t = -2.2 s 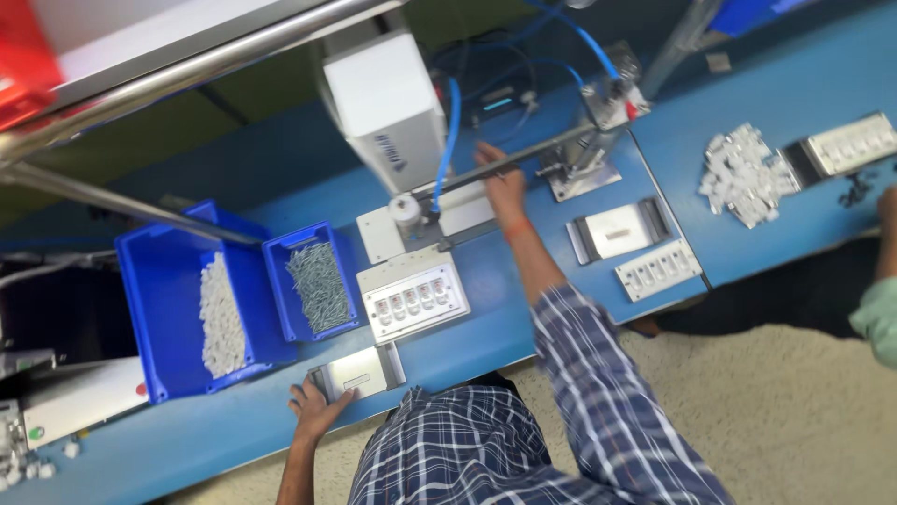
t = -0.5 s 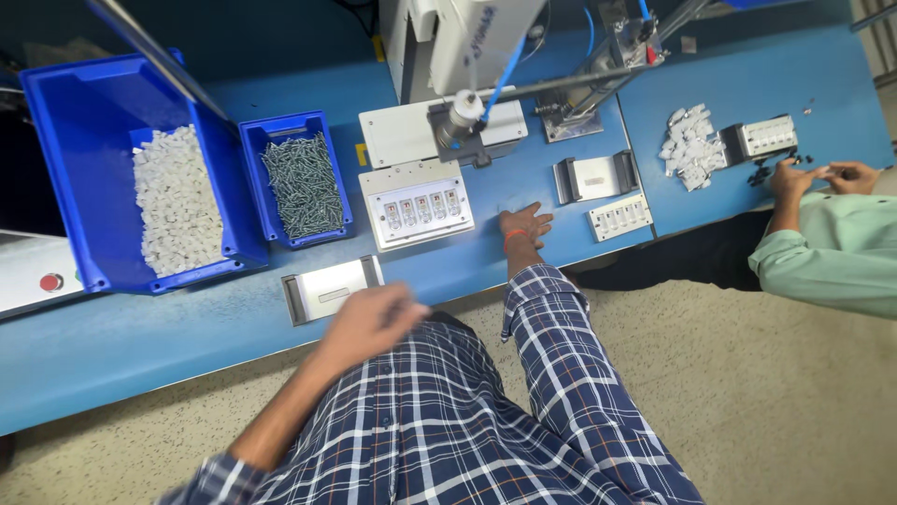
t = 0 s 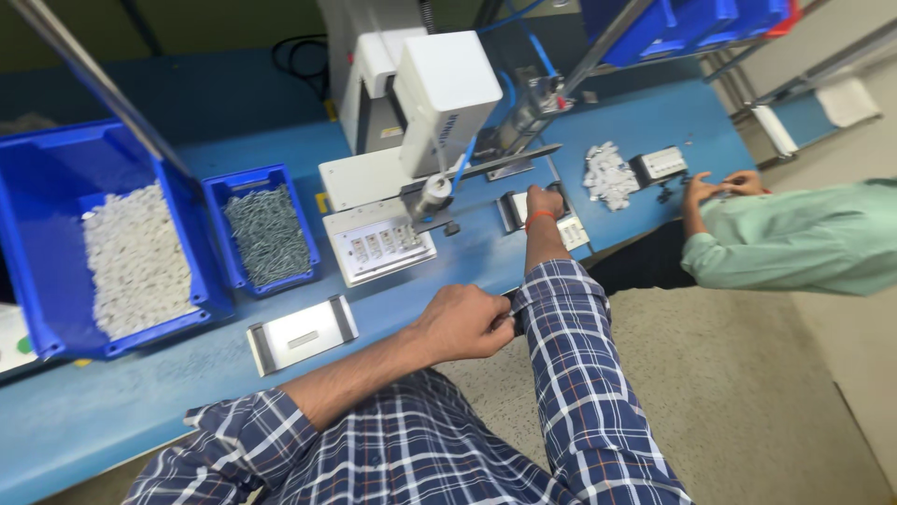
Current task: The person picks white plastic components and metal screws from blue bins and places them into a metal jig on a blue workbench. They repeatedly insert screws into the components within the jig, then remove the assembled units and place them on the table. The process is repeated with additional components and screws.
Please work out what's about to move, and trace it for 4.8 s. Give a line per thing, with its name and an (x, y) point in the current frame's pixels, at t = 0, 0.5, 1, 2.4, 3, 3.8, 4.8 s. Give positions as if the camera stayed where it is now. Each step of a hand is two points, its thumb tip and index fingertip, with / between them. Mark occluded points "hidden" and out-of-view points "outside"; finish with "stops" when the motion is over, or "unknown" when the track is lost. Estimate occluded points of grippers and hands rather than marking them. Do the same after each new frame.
handful of metal screws: hidden hidden hidden hidden (271, 239) (381, 304) (398, 306)
left hand: (509, 322)/(492, 326) (558, 377)/(536, 375) (367, 346)/(362, 350) (270, 249)/(263, 243) (257, 231)/(257, 223) (395, 303)/(398, 312) (405, 304)/(407, 317)
right hand: (534, 187)/(540, 195) (602, 152)/(596, 154) (461, 347)/(475, 330) (485, 290)/(475, 280) (462, 280)/(453, 266) (396, 293)/(384, 283) (405, 297)/(402, 299)

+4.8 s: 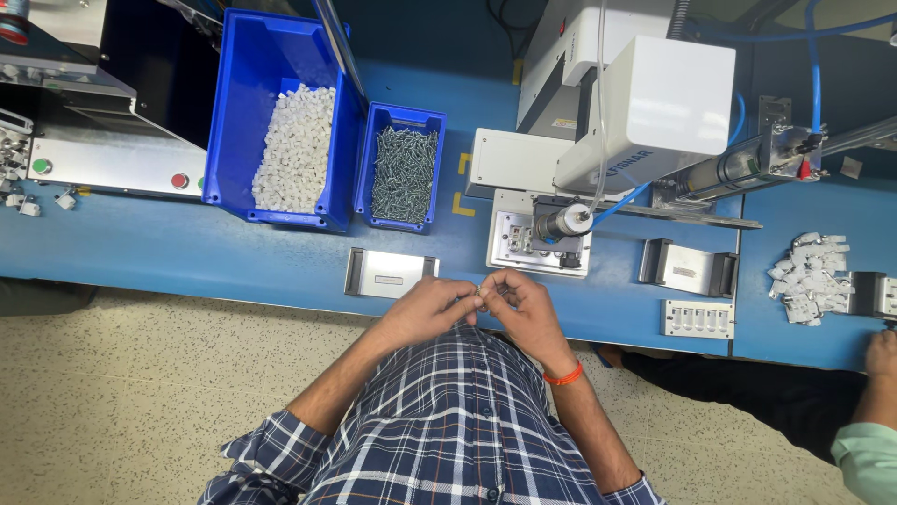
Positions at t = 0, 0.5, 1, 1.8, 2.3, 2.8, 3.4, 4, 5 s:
handful of metal screws: (472, 297) (467, 271) (468, 287) (473, 287) (474, 288) (489, 292) (488, 295) (481, 292) (473, 270)
single metal screw: (482, 293) (516, 279) (588, 238) (596, 242) (594, 242) (546, 279) (496, 291) (489, 289) (537, 248)
left hand: (479, 301)/(475, 311) (469, 276)/(476, 274) (474, 294)/(479, 287) (481, 297)/(483, 285) (482, 297)/(484, 286) (497, 305)/(497, 290) (492, 296)/(494, 297) (486, 296)/(490, 296) (479, 273)/(485, 270)
right hand: (483, 292)/(480, 291) (519, 277)/(523, 266) (587, 242)/(593, 234) (601, 246)/(604, 238) (598, 245)/(601, 239) (546, 284)/(548, 273) (499, 297)/(497, 285) (492, 294)/(486, 284) (537, 254)/(540, 247)

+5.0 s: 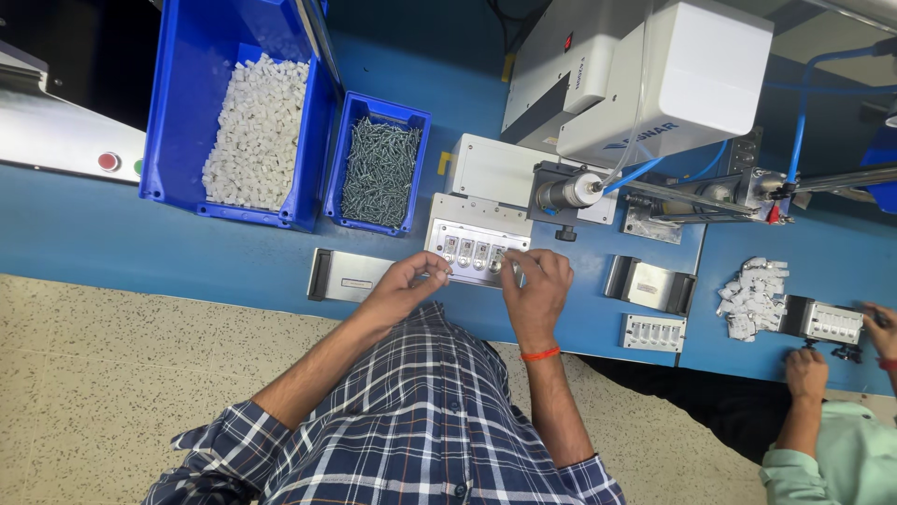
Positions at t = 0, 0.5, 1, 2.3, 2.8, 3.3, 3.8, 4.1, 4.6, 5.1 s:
handful of metal screws: (439, 274) (452, 279) (420, 285) (433, 279) (440, 279) (440, 268) (419, 258) (415, 255) (437, 261) (395, 257)
left hand: (444, 278)/(451, 274) (456, 284)/(463, 285) (432, 273)/(436, 266) (434, 286)/(438, 258) (444, 286)/(448, 275) (441, 273)/(449, 265) (426, 261)/(430, 254) (419, 260)/(427, 249) (437, 266)/(443, 258) (406, 255)/(404, 246)
right hand: (504, 262)/(508, 255) (473, 284)/(476, 269) (489, 256)/(491, 248) (441, 286)/(442, 276) (450, 282)/(451, 275) (466, 267)/(462, 261) (474, 244)/(478, 240) (469, 246)/(469, 235) (447, 269)/(447, 259) (455, 238)/(457, 232)

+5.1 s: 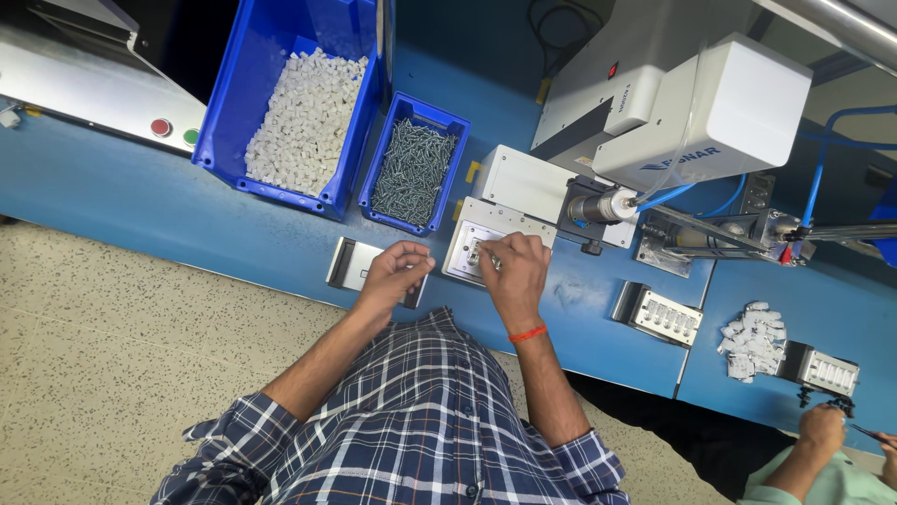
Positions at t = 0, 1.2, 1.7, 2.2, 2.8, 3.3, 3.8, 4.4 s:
five-slot metal jig plate: (491, 258) (358, 259) (369, 267) (382, 267) stops
handful of metal screws: (419, 264) (253, 252) hidden hidden hidden hidden hidden hidden
handful of white plastic components: hidden hidden hidden (308, 142) (296, 143) (293, 138) (280, 118) (275, 126)
left hand: (431, 264)/(429, 255) (261, 249)/(256, 234) (292, 171)/(291, 148) (317, 142)/(319, 131) (294, 124)/(304, 115) (285, 113)/(296, 109) (276, 103)/(289, 98) (279, 104)/(293, 110)
right hand: (481, 252)/(483, 247) (356, 286)/(360, 239) (352, 294)/(361, 240) (403, 325)/(417, 300) (427, 329)/(432, 305) (414, 329)/(414, 306) (345, 310)/(351, 287) (331, 306)/(338, 281)

